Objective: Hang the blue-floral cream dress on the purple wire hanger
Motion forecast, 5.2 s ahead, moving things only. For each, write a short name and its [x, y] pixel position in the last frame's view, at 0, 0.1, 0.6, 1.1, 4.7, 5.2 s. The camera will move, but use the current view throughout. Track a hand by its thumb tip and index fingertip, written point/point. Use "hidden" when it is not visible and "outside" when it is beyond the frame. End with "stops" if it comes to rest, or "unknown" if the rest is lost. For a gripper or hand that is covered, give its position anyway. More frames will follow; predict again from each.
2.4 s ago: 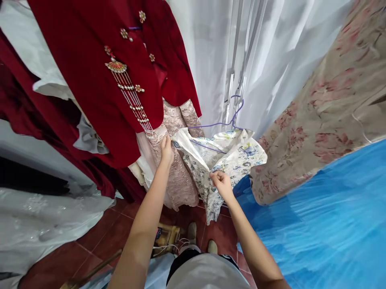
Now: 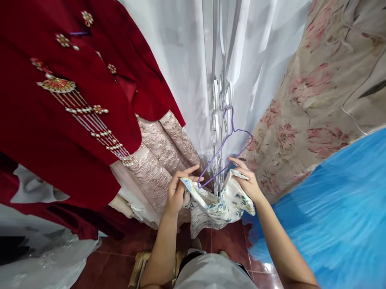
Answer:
blue-floral cream dress: [217, 206] [210, 204] [203, 195] [206, 189] [211, 180] [207, 178]
purple wire hanger: [228, 149] [225, 147] [226, 142] hidden [218, 146] [218, 146]
left hand: [186, 178]/[189, 182] [191, 172]/[194, 178] [198, 156]/[200, 162] unknown
right hand: [233, 175]/[231, 179] [225, 173]/[222, 176] [222, 177]/[218, 176] [229, 178]/[225, 178] [217, 196]/[219, 195] [215, 195]/[217, 199]

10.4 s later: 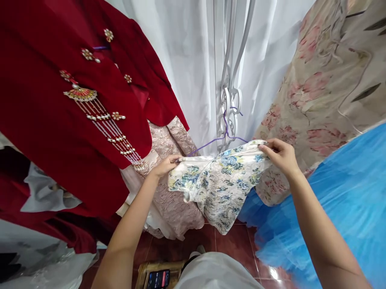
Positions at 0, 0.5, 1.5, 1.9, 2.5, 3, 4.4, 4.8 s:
blue-floral cream dress: [222, 181] [230, 186] [262, 220] [238, 197] [234, 179] [231, 178] [233, 181] [225, 166]
purple wire hanger: [224, 142] [227, 142] [247, 160] [231, 138] [233, 143] stops
left hand: [183, 167]/[186, 163] [198, 147]/[207, 140] [303, 183]/[284, 176] [274, 146]/[260, 141] [231, 180]/[229, 178] [226, 172]/[226, 173] [232, 148]/[233, 149] [198, 124]/[199, 125]
right hand: [260, 146]/[262, 147] [262, 142]/[264, 145] [313, 229]/[312, 193] [287, 176]/[279, 165] [269, 180]/[273, 172] [252, 194]/[252, 193] [236, 148]/[232, 155] [227, 168]/[228, 180]

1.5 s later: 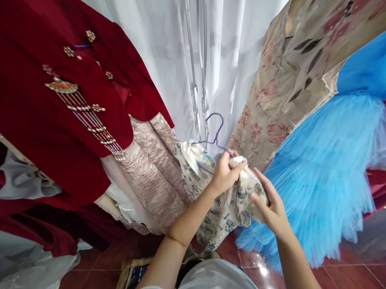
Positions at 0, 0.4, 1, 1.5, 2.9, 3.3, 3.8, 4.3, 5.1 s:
blue-floral cream dress: [218, 195] [206, 181] [209, 169] [208, 169] [201, 167] [194, 155] [191, 179] [211, 213] [225, 188]
purple wire hanger: [214, 149] [204, 132] [205, 135] stops
left hand: [248, 163]/[238, 160] [232, 137]/[225, 134] [207, 170]/[206, 170] [204, 164]/[204, 165] [201, 139]/[203, 140] [169, 117]/[171, 118] [162, 163]/[165, 165] [211, 210]/[210, 202] [193, 174]/[196, 178]
right hand: [252, 197]/[256, 172] [245, 162]/[241, 154] [236, 169]/[241, 163] [223, 182]/[223, 181] [203, 139]/[202, 146] [200, 158]/[200, 168] [193, 180]/[195, 183] [224, 186]/[222, 191] [260, 168]/[256, 175]

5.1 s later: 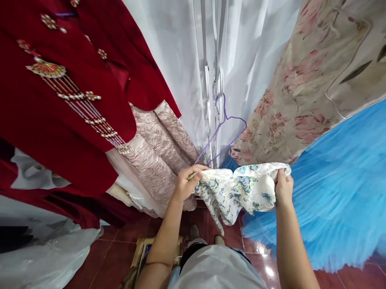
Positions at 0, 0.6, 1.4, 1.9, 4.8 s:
blue-floral cream dress: [238, 189] [197, 180] [193, 175] [195, 169] [204, 165]
purple wire hanger: [223, 133] [215, 132] [212, 131] [225, 134] [191, 124]
left hand: [202, 175]/[205, 178] [176, 171]/[180, 165] [175, 148]/[177, 146] [181, 126]/[190, 132] [177, 189]/[192, 181]
right hand: [280, 169]/[274, 174] [223, 149]/[222, 156] [218, 153]/[224, 161] [217, 156]/[222, 166] [211, 180]/[212, 185]

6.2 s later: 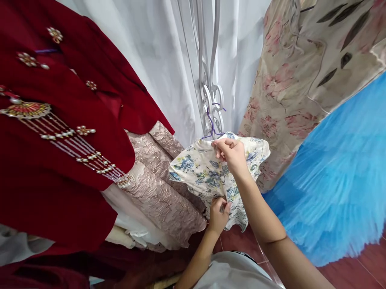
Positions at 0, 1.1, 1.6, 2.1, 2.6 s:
blue-floral cream dress: [217, 173] [222, 170] [244, 195] [283, 251] [235, 217]
left hand: [227, 203]/[227, 207] [165, 181]/[169, 181] [220, 204]/[226, 204] [273, 282]/[263, 271] [187, 204]/[191, 204]
right hand: [214, 143]/[214, 149] [214, 189]/[217, 190] [225, 222]/[227, 225] [284, 234]/[287, 228] [250, 178]/[255, 184]

